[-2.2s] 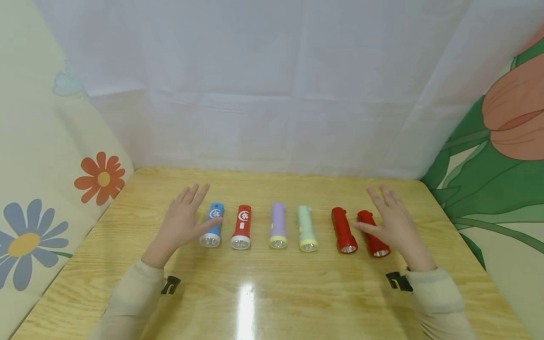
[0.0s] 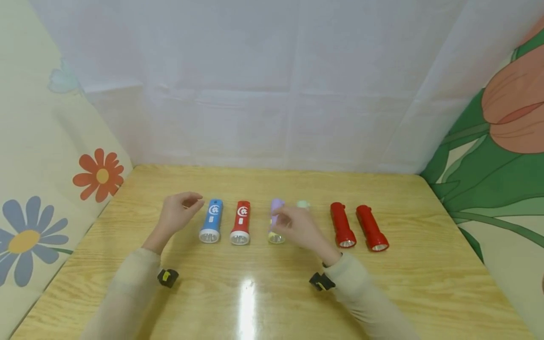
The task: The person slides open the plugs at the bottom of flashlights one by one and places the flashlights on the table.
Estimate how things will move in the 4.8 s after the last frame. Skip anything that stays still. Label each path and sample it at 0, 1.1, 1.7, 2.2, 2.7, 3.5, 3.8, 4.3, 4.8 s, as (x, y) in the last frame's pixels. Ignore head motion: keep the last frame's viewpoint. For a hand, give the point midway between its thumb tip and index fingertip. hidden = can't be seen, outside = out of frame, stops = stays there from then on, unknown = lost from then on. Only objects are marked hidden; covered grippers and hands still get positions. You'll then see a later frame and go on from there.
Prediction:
right hand: (273, 223) (227, 231) (215, 239) (213, 239) (212, 240) (209, 237) stops

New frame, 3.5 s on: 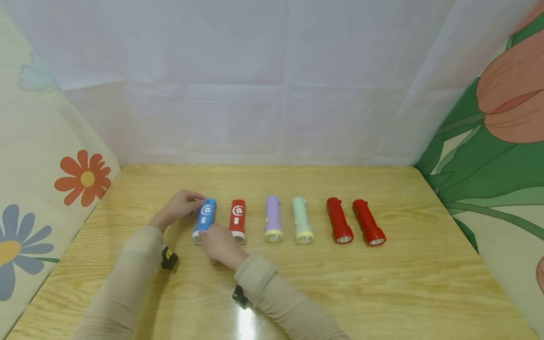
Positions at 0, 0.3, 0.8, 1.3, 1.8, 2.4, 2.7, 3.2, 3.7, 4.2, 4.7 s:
left hand: (205, 203) (204, 203) (205, 200) (205, 199) (199, 196) (198, 196) (198, 195) (192, 191) (190, 194) (190, 195) (185, 194)

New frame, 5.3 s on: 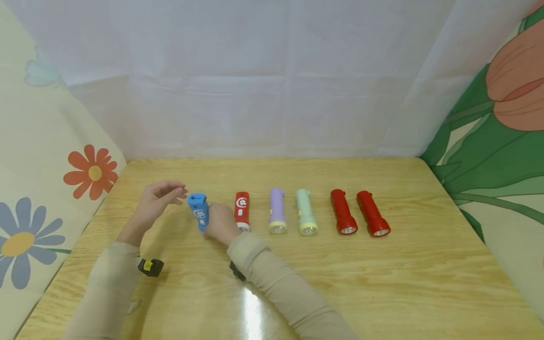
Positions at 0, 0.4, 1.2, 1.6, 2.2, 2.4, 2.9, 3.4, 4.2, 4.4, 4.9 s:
left hand: (183, 189) (183, 193) (193, 200) stops

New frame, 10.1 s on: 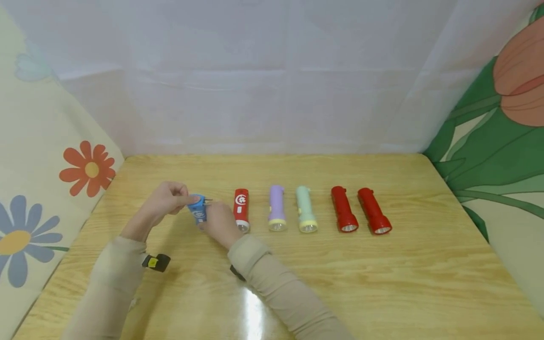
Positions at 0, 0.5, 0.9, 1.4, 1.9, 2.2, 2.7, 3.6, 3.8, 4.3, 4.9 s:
left hand: (190, 202) (191, 203) (190, 204) (191, 202) (191, 199) (192, 194) (189, 189) (194, 188) (196, 189) (199, 190) (202, 190)

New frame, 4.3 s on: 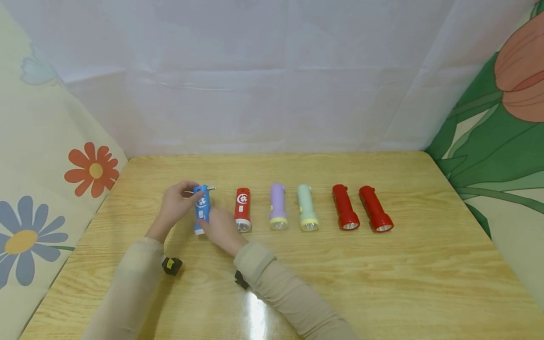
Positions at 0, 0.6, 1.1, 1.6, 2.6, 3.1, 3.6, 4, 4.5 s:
left hand: (201, 190) (204, 190) (204, 191) (205, 193) (207, 194) (204, 191) (202, 187) (207, 191) (217, 195)
right hand: (200, 221) (203, 223) (202, 227) (207, 227) (206, 224) (215, 228) (229, 221) (245, 223) (258, 225)

